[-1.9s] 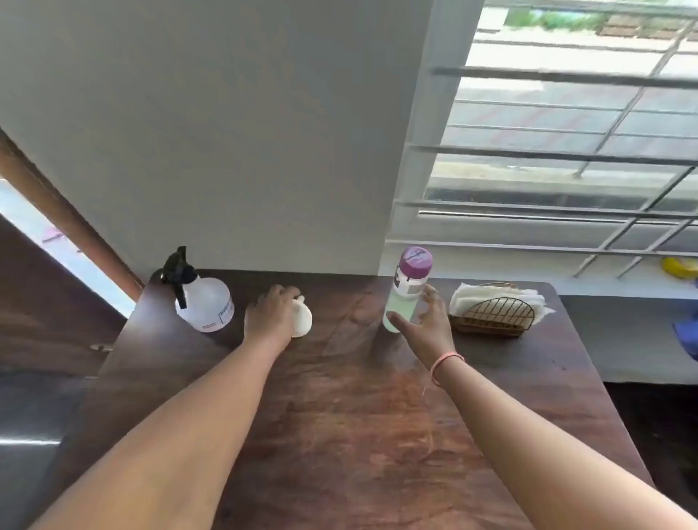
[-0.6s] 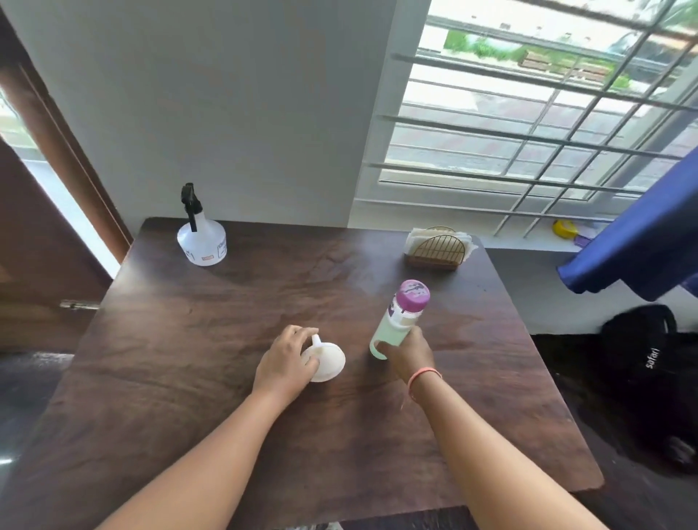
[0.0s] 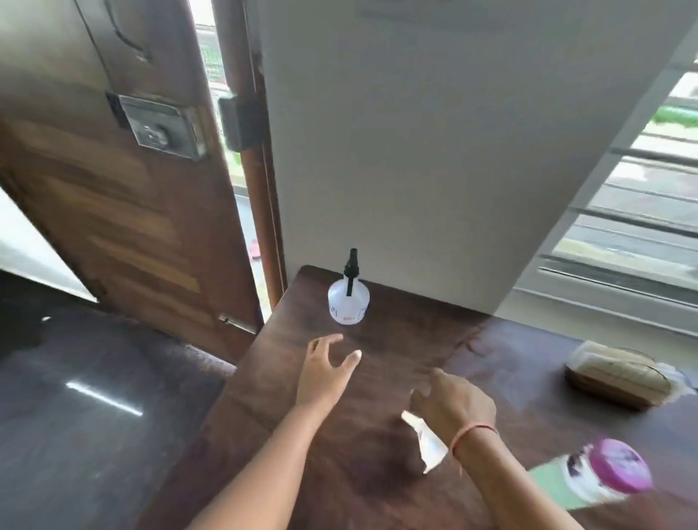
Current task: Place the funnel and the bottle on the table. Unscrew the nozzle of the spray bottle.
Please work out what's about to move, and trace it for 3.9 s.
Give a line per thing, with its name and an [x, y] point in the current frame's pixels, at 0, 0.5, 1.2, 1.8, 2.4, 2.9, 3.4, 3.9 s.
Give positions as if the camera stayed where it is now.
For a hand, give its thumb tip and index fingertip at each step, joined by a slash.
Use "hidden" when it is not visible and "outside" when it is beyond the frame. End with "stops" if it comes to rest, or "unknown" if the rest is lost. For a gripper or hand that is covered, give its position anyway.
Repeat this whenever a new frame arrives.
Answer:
white spray bottle body: [348, 301] [355, 298] [367, 421] [368, 454] [362, 446] [367, 426] stops
black spray nozzle with tube: [351, 268] [353, 266] [360, 396] [362, 430] [350, 413] [368, 379] [372, 374] [363, 374]
left hand: [358, 352]/[345, 336] [363, 287]/[342, 273] [375, 410]/[363, 391] [376, 445]/[366, 426] [379, 435]/[369, 420] [378, 416]/[373, 393] [376, 410]/[368, 393] [365, 418]/[373, 411]
right hand: [412, 388]/[426, 386] [425, 424]/[428, 411] [385, 381]/[400, 395] [349, 425]/[372, 443] [358, 402]/[341, 399] [362, 406]/[385, 388] [365, 404]/[374, 385] [347, 403]/[364, 388]

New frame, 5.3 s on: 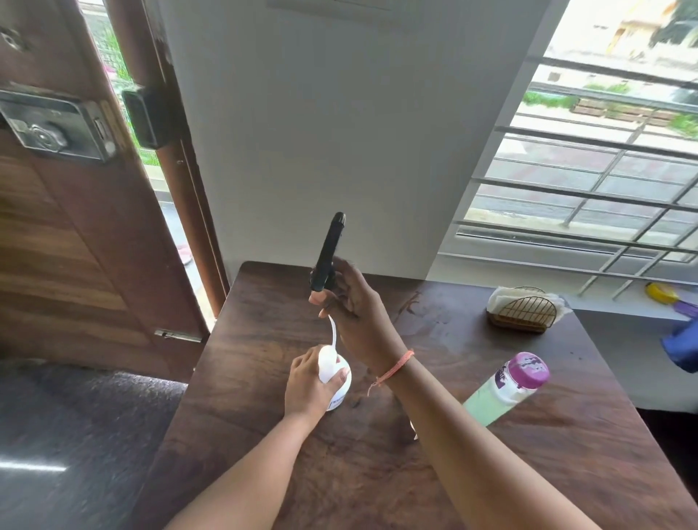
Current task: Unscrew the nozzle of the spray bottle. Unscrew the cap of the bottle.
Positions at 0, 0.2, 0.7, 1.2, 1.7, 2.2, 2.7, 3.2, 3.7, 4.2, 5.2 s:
white spray bottle body: [333, 378] [333, 378] [333, 378] [333, 378] [333, 377] [331, 368] [332, 359] [329, 370] [329, 379] [330, 383] [336, 382]
black spray nozzle with tube: [328, 255] [322, 253] [319, 246] [323, 246] [336, 239] [393, 224] [463, 225] [438, 347] [428, 343] [413, 341] [437, 353]
left hand: [344, 368]/[331, 352] [344, 367]/[331, 353] [344, 367]/[333, 358] [344, 368]/[332, 356] [344, 368]/[334, 357] [342, 358]/[330, 346] [342, 350]/[329, 340] [342, 362]/[334, 355] [341, 372]/[333, 364] [343, 373]/[333, 366] [493, 379]/[474, 341]
right hand: [317, 295]/[320, 263] [315, 295]/[318, 264] [310, 286]/[311, 256] [318, 287]/[321, 254] [325, 281]/[329, 249] [373, 254]/[379, 232] [441, 242]/[449, 231] [416, 337]/[409, 341] [405, 348]/[400, 349] [402, 342]/[402, 350] [487, 330]/[508, 341]

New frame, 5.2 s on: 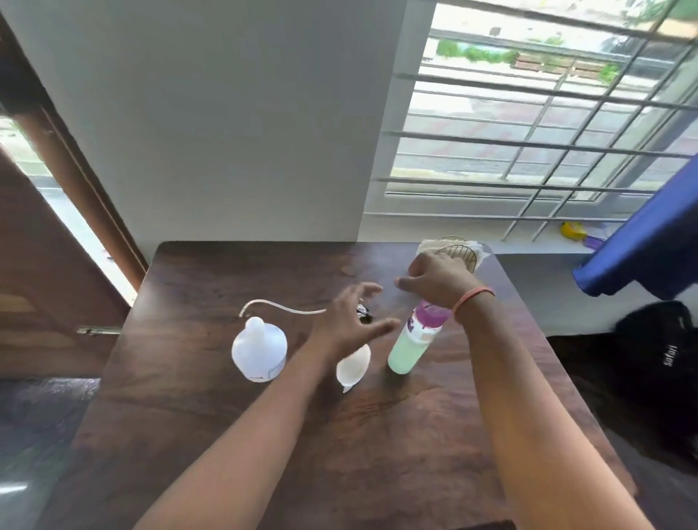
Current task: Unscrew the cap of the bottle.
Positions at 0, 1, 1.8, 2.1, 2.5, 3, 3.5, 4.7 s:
clear bottle of green liquid: [412, 343] [430, 353] [430, 341] [429, 343] [436, 351] [435, 351] [429, 347] [430, 335]
purple bottle cap: [434, 313] hidden [431, 310] [430, 311] [428, 310] [421, 308] [420, 314] [441, 355]
left hand: [398, 324]/[383, 291] [434, 331]/[447, 318] [446, 335]/[432, 321] [447, 335]/[434, 320] [451, 335]/[446, 320] [451, 340]/[448, 329] [438, 336]/[435, 320] [447, 337]/[432, 326]
right hand: [393, 279]/[413, 287] [417, 309]/[414, 299] [437, 291]/[451, 287] [442, 324]/[419, 296] [431, 329]/[414, 305] [427, 317]/[426, 296] [430, 334]/[411, 302] [446, 373]/[460, 362]

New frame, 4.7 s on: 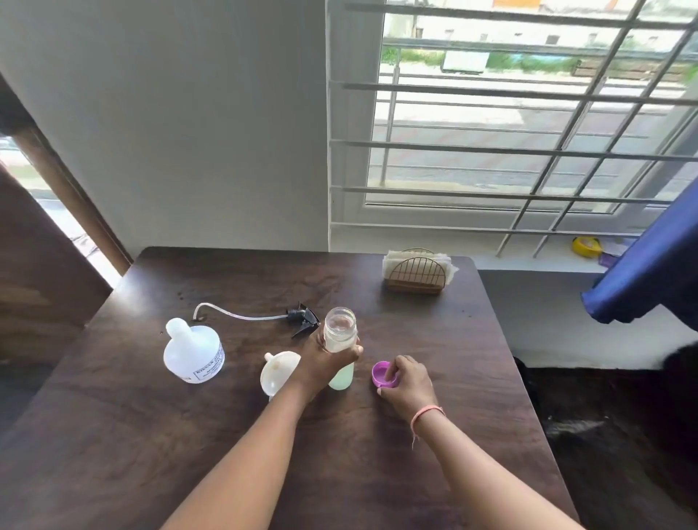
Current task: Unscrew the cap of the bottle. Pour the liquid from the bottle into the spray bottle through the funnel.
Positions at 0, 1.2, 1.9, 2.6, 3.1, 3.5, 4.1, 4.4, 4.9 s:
white plastic funnel: [279, 373] [278, 375] [152, 281] [140, 286] [137, 291] [139, 295] [153, 303] [152, 299] [144, 304]
clear bottle of green liquid: [340, 348] [334, 347] [273, 299] [222, 298] [206, 306] [207, 308] [203, 328] stops
left hand: [362, 352]/[354, 340] [260, 370]/[275, 358] [136, 273]/[159, 263] [132, 277]/[154, 272] [128, 278]/[150, 274] [129, 281]/[152, 278] [147, 287]/[170, 287] [147, 279]/[173, 282] [145, 283]/[177, 285]
right hand: [378, 392]/[389, 382] [320, 361]/[334, 327] [262, 311]/[262, 276] [212, 307]/[213, 272] [198, 313]/[201, 280] [200, 313]/[209, 282] [195, 330]/[208, 298] [192, 331]/[208, 300] [189, 334]/[198, 302]

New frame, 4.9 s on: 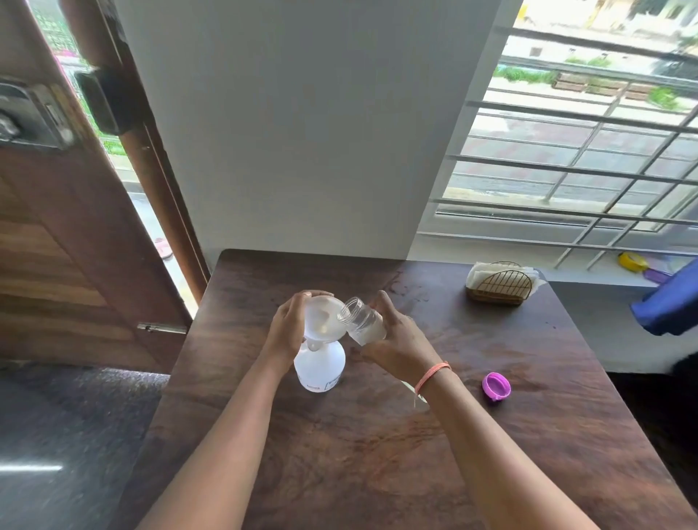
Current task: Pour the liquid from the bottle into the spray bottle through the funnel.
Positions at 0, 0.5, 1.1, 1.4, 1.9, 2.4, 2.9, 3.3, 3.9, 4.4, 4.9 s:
clear bottle of green liquid: [383, 345] [396, 336] [404, 333] [409, 335] [409, 330] [413, 324] [413, 322] [415, 325] stops
right hand: [364, 350]/[371, 318] [369, 346]/[372, 311] [370, 339]/[368, 306] [376, 336]/[371, 307] [377, 329]/[373, 303] [379, 323]/[373, 293] stops

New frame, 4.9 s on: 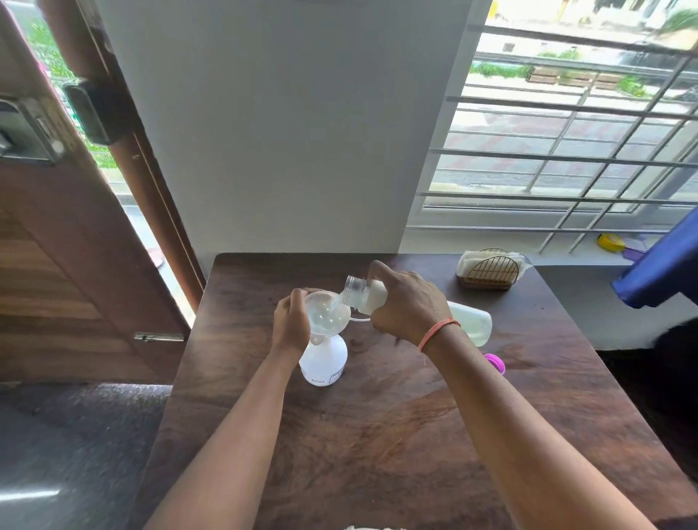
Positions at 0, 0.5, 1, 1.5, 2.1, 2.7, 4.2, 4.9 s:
right hand: [375, 312]/[372, 279] [379, 312]/[375, 282] [378, 311]/[371, 282] [377, 313]/[368, 282] [377, 312]/[370, 285] [378, 323]/[371, 298] [381, 318]/[375, 291] [381, 317]/[374, 289]

